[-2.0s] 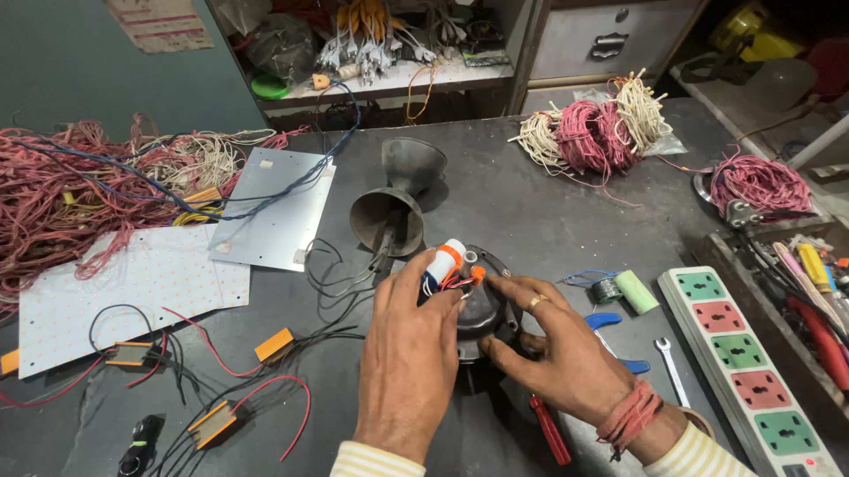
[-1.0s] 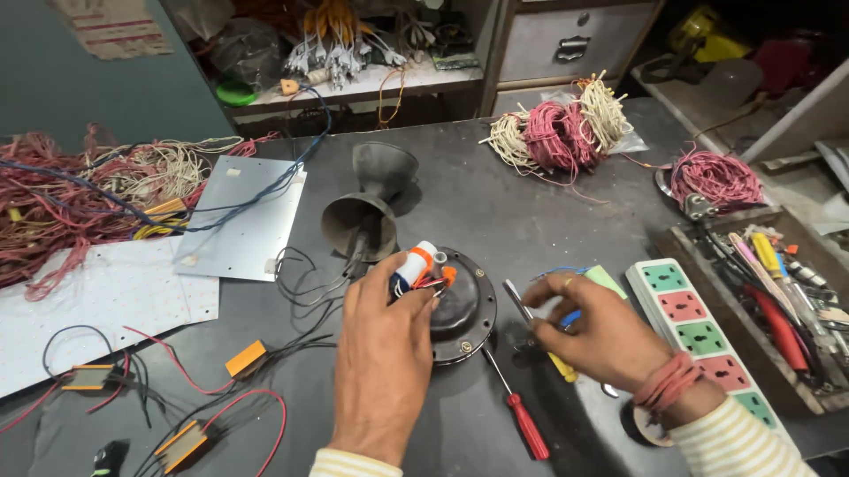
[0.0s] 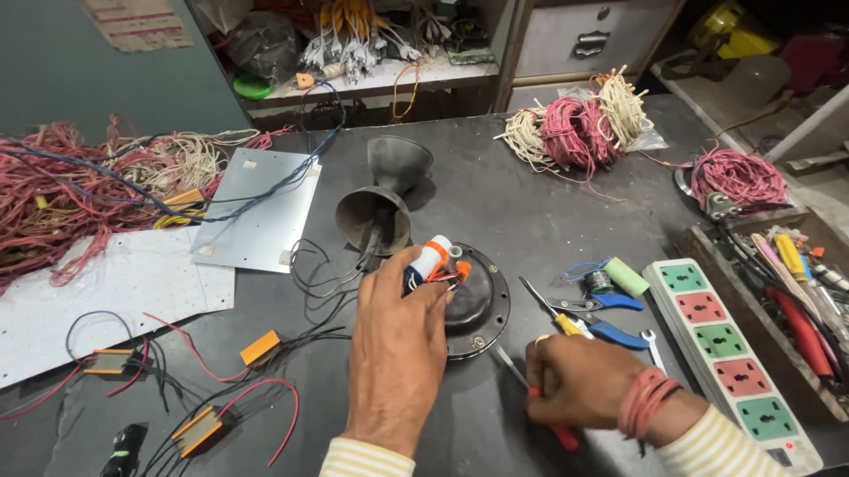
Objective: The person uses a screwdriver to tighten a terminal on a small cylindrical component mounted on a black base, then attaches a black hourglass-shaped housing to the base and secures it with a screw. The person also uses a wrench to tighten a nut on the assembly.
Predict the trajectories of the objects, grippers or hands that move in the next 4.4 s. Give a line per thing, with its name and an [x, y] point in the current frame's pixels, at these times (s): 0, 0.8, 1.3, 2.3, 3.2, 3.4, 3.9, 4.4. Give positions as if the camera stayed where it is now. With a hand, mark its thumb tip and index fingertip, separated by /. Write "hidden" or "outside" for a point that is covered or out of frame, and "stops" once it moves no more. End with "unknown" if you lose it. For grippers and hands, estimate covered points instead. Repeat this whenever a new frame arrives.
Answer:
red-handled screwdriver: [536, 396] [532, 310] [526, 308] [521, 311] stops
right hand: [539, 409]/[549, 398] [525, 316]/[514, 316] [523, 324]/[518, 308] [512, 324]/[503, 312] [502, 317]/[497, 300] stops

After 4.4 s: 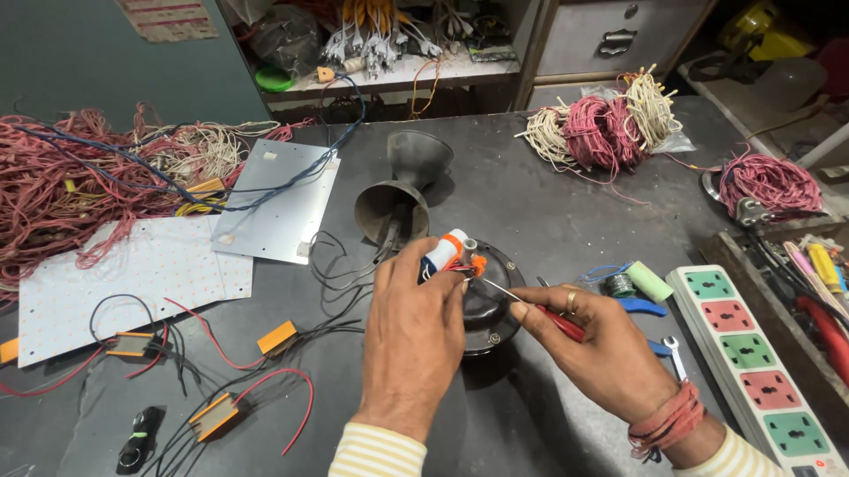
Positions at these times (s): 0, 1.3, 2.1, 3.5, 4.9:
red-handled screwdriver: [536, 309] [526, 279] stops
right hand: [518, 317]/[512, 301] [499, 284]/[495, 265] [491, 283]/[483, 270] stops

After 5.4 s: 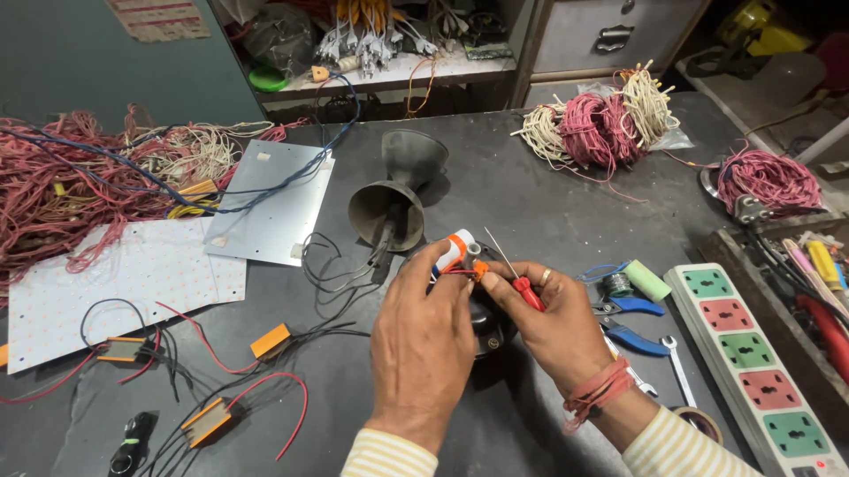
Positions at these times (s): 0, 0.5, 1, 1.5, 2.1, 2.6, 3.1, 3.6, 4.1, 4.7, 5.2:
red-handled screwdriver: [519, 280] [532, 281] [523, 311] [530, 292] [529, 294] [528, 294] [531, 296] [535, 289] [532, 280] [536, 286] [527, 293]
left hand: [462, 287]/[458, 275] [453, 299]/[451, 292] [461, 305]/[461, 291] [465, 309]/[462, 295] stops
right hand: [491, 281]/[480, 272] [502, 285]/[507, 278] [489, 316]/[486, 288] [502, 299]/[490, 308] [496, 306]/[485, 304] [492, 306]/[484, 301] [502, 302]/[495, 299] [502, 288]/[494, 293] [502, 280]/[488, 272] [507, 290]/[496, 286] [498, 302]/[484, 302]

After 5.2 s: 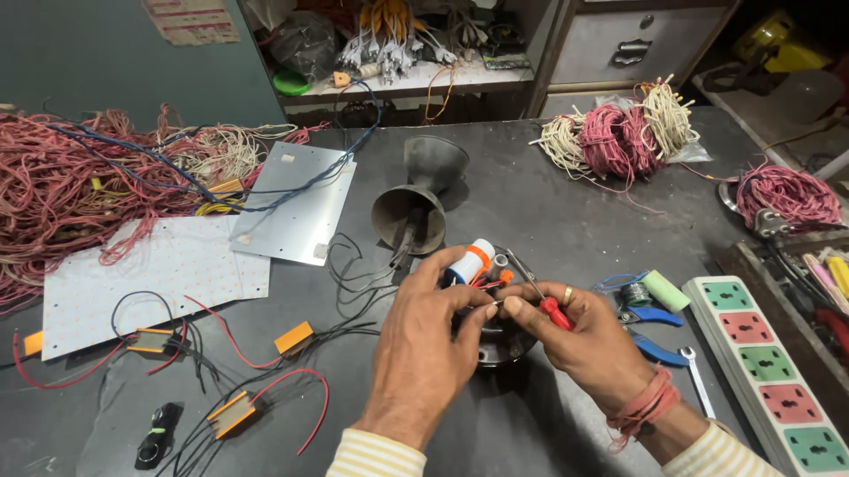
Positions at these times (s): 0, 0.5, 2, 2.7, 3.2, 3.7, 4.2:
red-handled screwdriver: [544, 299] [535, 302] [548, 287] [546, 289] [543, 290] [560, 311] [550, 321]
left hand: [488, 314]/[486, 299] [491, 315]/[486, 300] [496, 302]/[485, 292] [491, 298]/[486, 285] [489, 292]/[480, 278] [486, 288]/[478, 277] [484, 289]/[473, 279]
right hand: [515, 308]/[500, 308] [509, 311]/[500, 307] [519, 289]/[506, 276] [517, 289]/[504, 277] [513, 291]/[502, 275] [562, 317]/[546, 312] [536, 335]/[536, 309]

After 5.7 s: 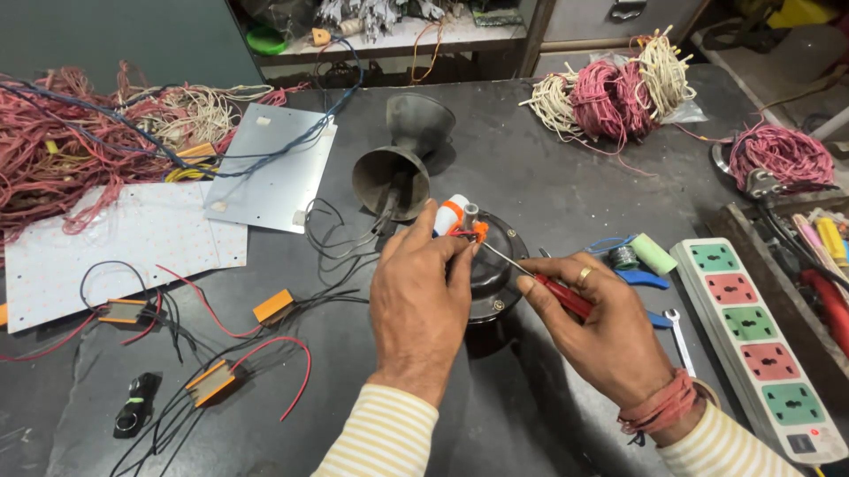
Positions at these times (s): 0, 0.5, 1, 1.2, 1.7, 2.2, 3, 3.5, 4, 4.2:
right hand: [524, 291]/[520, 268] [522, 293]/[521, 270] [521, 293]/[519, 268] [522, 294]/[518, 269] [520, 297]/[517, 267] [519, 296]/[517, 268] [522, 270]/[527, 264] [507, 266]/[513, 266] [520, 265]/[522, 263] [514, 266]/[517, 270]

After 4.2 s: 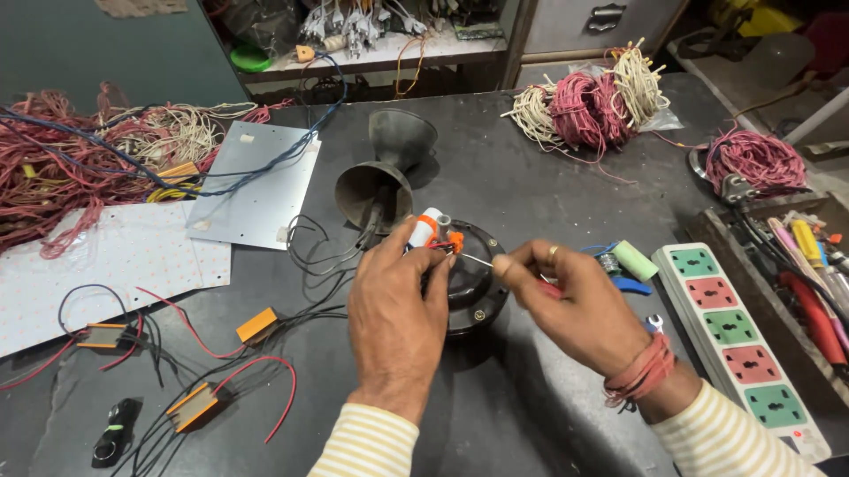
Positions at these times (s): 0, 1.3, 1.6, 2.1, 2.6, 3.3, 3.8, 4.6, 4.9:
red-handled screwdriver: [517, 274] [516, 276] [516, 273] [520, 268] [516, 276] [517, 279] [517, 284] [509, 329] [530, 329]
left hand: [448, 262]/[436, 253] [451, 262]/[439, 256] [450, 261]/[440, 255] [452, 261]/[442, 251] [453, 262]/[443, 254] [450, 267]/[440, 258] [448, 267]/[437, 256] [458, 282]/[449, 273] [456, 279]/[447, 266]
right hand: [499, 275]/[503, 280] [507, 274]/[498, 287] [507, 278]/[507, 273] [508, 277]/[513, 265] [504, 283]/[505, 271] [502, 288]/[502, 273] [504, 270]/[508, 314] [502, 339]/[503, 338] [513, 342]/[525, 332]

